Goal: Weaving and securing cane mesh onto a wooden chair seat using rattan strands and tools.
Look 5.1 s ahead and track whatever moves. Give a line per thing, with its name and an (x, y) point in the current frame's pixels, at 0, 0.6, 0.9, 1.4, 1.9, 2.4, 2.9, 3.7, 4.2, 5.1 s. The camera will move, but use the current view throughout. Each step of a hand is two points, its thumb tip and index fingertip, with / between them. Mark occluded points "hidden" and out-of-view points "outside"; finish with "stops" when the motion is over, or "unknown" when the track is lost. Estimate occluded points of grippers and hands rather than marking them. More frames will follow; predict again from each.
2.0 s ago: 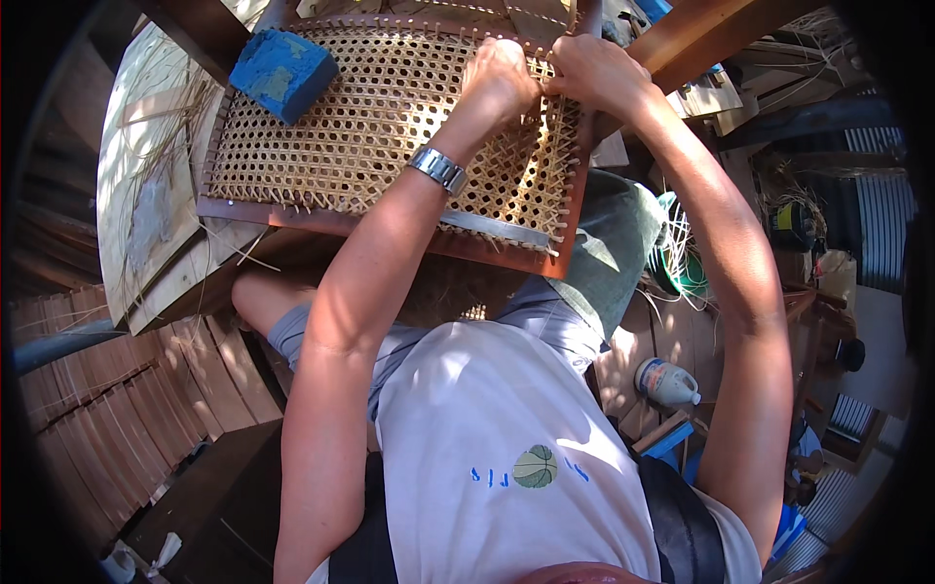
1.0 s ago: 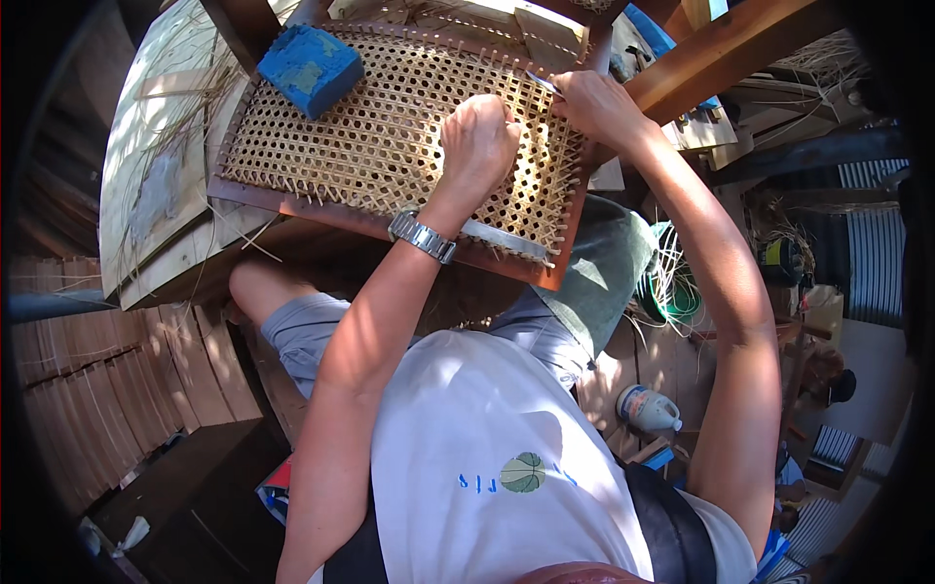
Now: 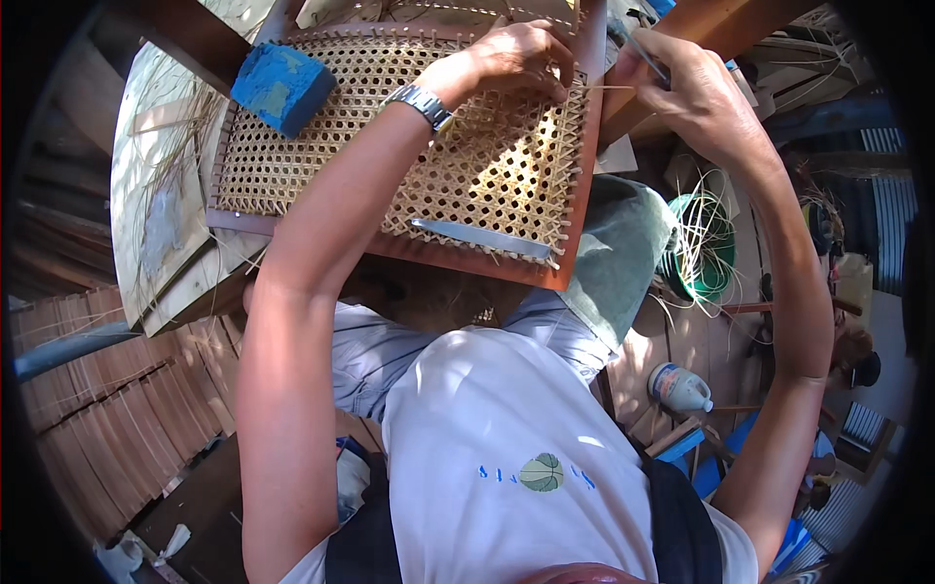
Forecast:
dark-handled pointed knife: (643, 55) (635, 17) (622, 55) (576, 88) hidden hidden hidden (624, 76) hidden hidden
short rattan strand: (602, 88) (615, 69) (581, 39) hidden hidden hidden hidden (584, 68) hidden hidden
left hand: (563, 104)/(567, 85) (587, 83)/(579, 63) (573, 52)/(559, 58) (549, 73)/(525, 67) (538, 75)/(517, 76) (551, 79)/(532, 75) (564, 73)/(558, 50) (603, 43)/(598, 44) (567, 62)/(548, 64) (541, 60)/(525, 60)
right hand: (647, 83)/(640, 68) (642, 29)/(651, 48) (651, 70)/(657, 65) (591, 70)/(590, 65) (584, 67)/(590, 67) (574, 64)/(586, 49) (658, 5)/(662, 1) (642, 74)/(643, 60) (596, 48)/(599, 43) (590, 69)/(595, 58)

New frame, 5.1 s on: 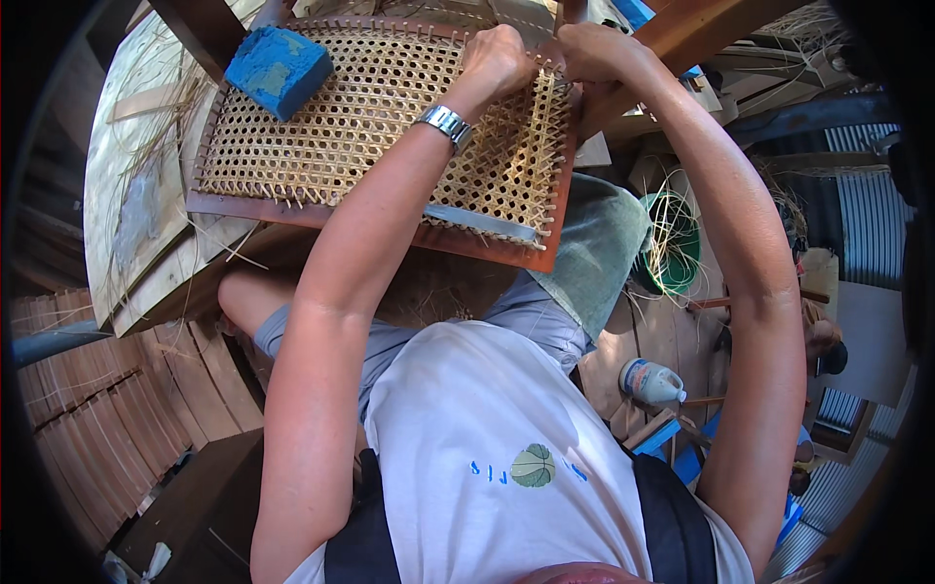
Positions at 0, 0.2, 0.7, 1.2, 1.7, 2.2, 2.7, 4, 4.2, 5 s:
left hand: (526, 61)/(510, 61) (533, 70)/(520, 65) (534, 64)/(522, 62) (539, 70)/(531, 64) (539, 69)/(526, 73) (542, 76)/(525, 82) (563, 80)/(540, 78) (565, 81)/(558, 73) (552, 68)/(548, 56) (578, 70)/(558, 58)
right hand: (572, 71)/(576, 61) (573, 74)/(573, 61) (572, 75)/(564, 63) (585, 73)/(575, 68) (586, 69)/(582, 62) (589, 64)/(597, 65) (573, 68)/(580, 66) (594, 39)/(593, 35) (577, 24)/(587, 21) (598, 74)/(617, 76)

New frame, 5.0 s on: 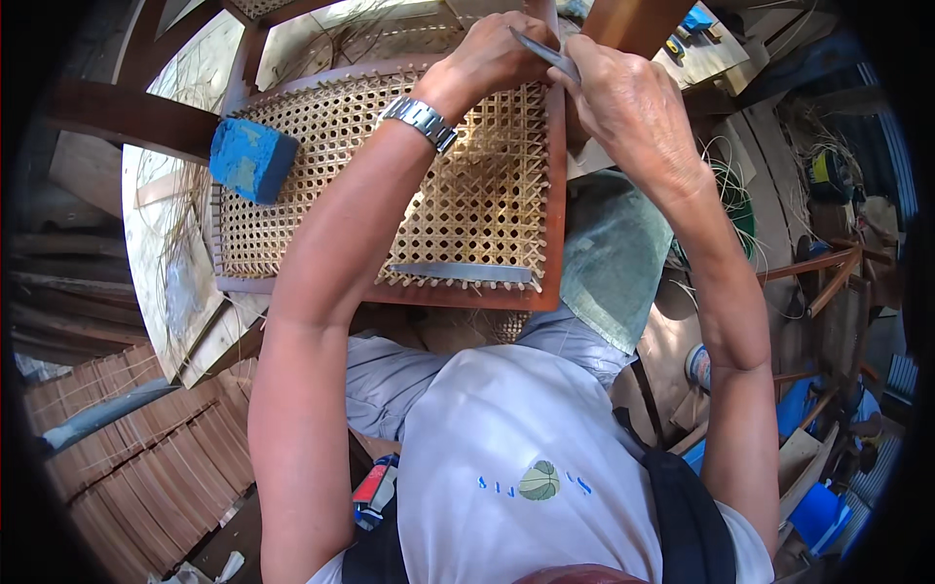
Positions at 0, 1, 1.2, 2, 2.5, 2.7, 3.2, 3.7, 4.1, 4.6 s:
dark-handled pointed knife: (552, 57) (659, 28) (647, 24) (599, 11) (567, 4) (567, 4) (567, 4) (567, 4) hidden hidden
black-handled scissors: hidden (615, 49) (615, 78) (591, 270) (588, 192) (585, 179) (586, 166) (588, 162) (587, 163) (674, 151)
short rattan strand: hidden (549, 61) (569, 51) (579, 49) (581, 54) (585, 55) (585, 51) (581, 47) hidden hidden
left hand: (555, 61)/(531, 53) (537, 68)/(525, 64) (553, 74)/(552, 67) (561, 69)/(556, 59) (563, 62)/(559, 58) (564, 63)/(556, 61) (565, 63)/(555, 57) (557, 61)/(552, 56) (556, 62)/(553, 57) outside
right hand: (560, 72)/(583, 67) (635, 42)/(650, 42) (602, 44)/(624, 44) (579, 318)/(590, 302) (579, 236)/(597, 249) (574, 222)/(594, 232) (578, 193)/(597, 217) (575, 187)/(600, 212) (575, 182)/(599, 209) (665, 168)/(678, 187)

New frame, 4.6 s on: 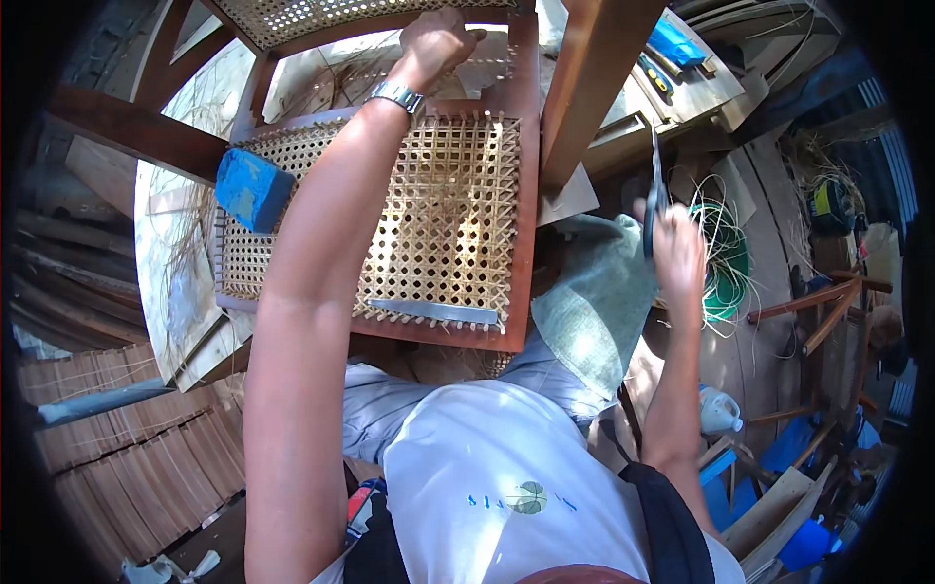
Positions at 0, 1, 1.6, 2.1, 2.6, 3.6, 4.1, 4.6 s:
dark-handled pointed knife: hidden (543, 190) (522, 143) (581, 241) (560, 332) hidden hidden hidden
black-handled scissors: (656, 193) (612, 102) (612, 102) (612, 102) (612, 102) hidden hidden hidden
left hand: (477, 35)/(462, 35) (508, 129)/(499, 123) (507, 129)/(497, 124) (498, 136)/(506, 123) (480, 159)/(504, 125) unknown
right hand: (647, 210)/(661, 229) (535, 191)/(527, 143) (527, 160)/(520, 120) (555, 226)/(549, 200) (543, 326)/(537, 313) (584, 324)/(585, 322) (569, 326)/(574, 324) (563, 340)/(568, 332)

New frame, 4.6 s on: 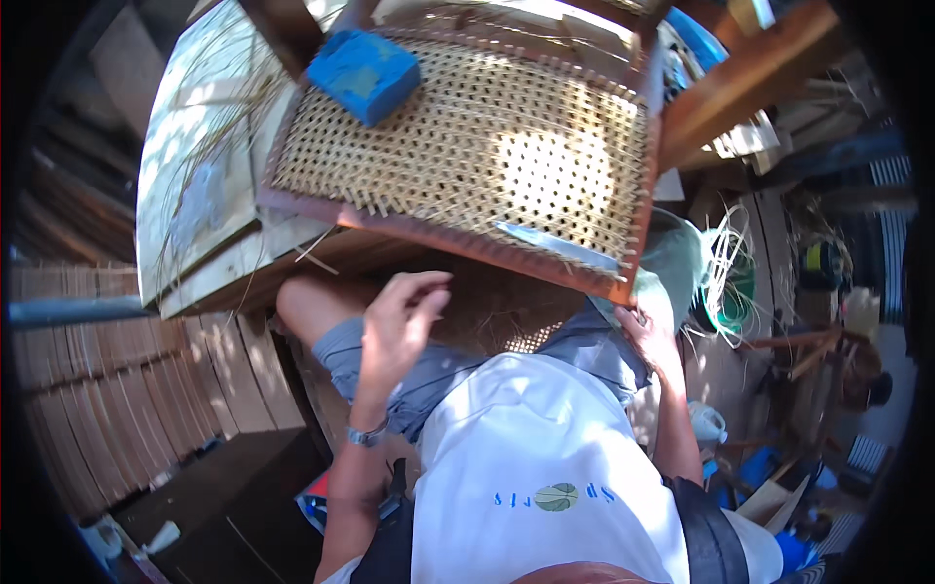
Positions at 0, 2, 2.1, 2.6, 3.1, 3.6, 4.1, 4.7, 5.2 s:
dark-handled pointed knife: hidden hidden hidden (646, 327) (638, 349) (645, 337) (641, 332) (419, 153) (362, 135)
long rattan strand: hidden hidden hidden hidden (247, 106) (175, 89) (204, 54) (266, 84) (265, 131)
left hand: (440, 294)/(442, 279) (182, 220)/(178, 211) (176, 207)/(173, 198) (232, 89)/(226, 91) (230, 100)/(225, 103) (174, 58)/(181, 54) (204, 71)/(207, 70) (216, 122)/(222, 120) (205, 132)/(224, 147)
right hand: (619, 314)/(620, 309) (634, 311)/(639, 318) (634, 310)/(639, 317) (636, 316)/(644, 321) (630, 330)/(633, 334) (635, 322)/(640, 331) (632, 315)/(637, 321) (365, 121)/(369, 137) (322, 90)/(322, 98)

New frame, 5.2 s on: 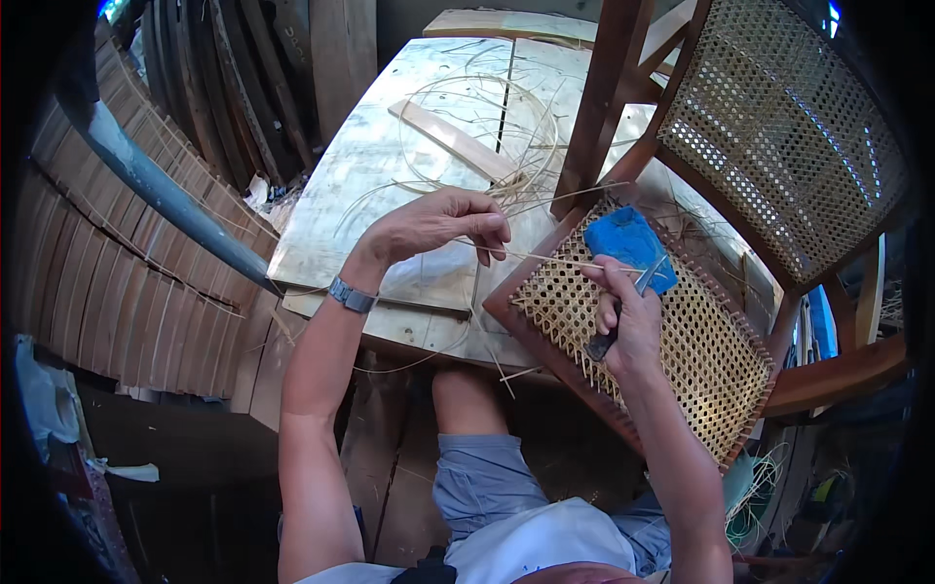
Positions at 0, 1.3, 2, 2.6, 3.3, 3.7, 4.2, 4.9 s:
dark-handled pointed knife: (619, 318) (669, 327) (677, 335) (711, 461) (704, 395) (713, 414) stops
long rattan strand: (552, 260) (572, 262) (571, 266) hidden hidden hidden hidden hidden
curved rattan strand: hidden hidden hidden hidden hidden hidden (734, 501) (771, 530)
left hand: (506, 220)/(507, 242) (482, 253)/(484, 252) (480, 247)/(470, 261) (415, 172)/(409, 164) (676, 393)/(680, 367) (674, 411)/(676, 374) (672, 388)/(662, 360) (754, 544)/(752, 542)
right hand: (614, 263)/(600, 261) (666, 278)/(658, 269) (681, 284)/(672, 272) (704, 456)/(711, 440) (687, 397)/(700, 377) (753, 477)/(760, 471) (737, 507)/(738, 505) (776, 534)/(777, 526)

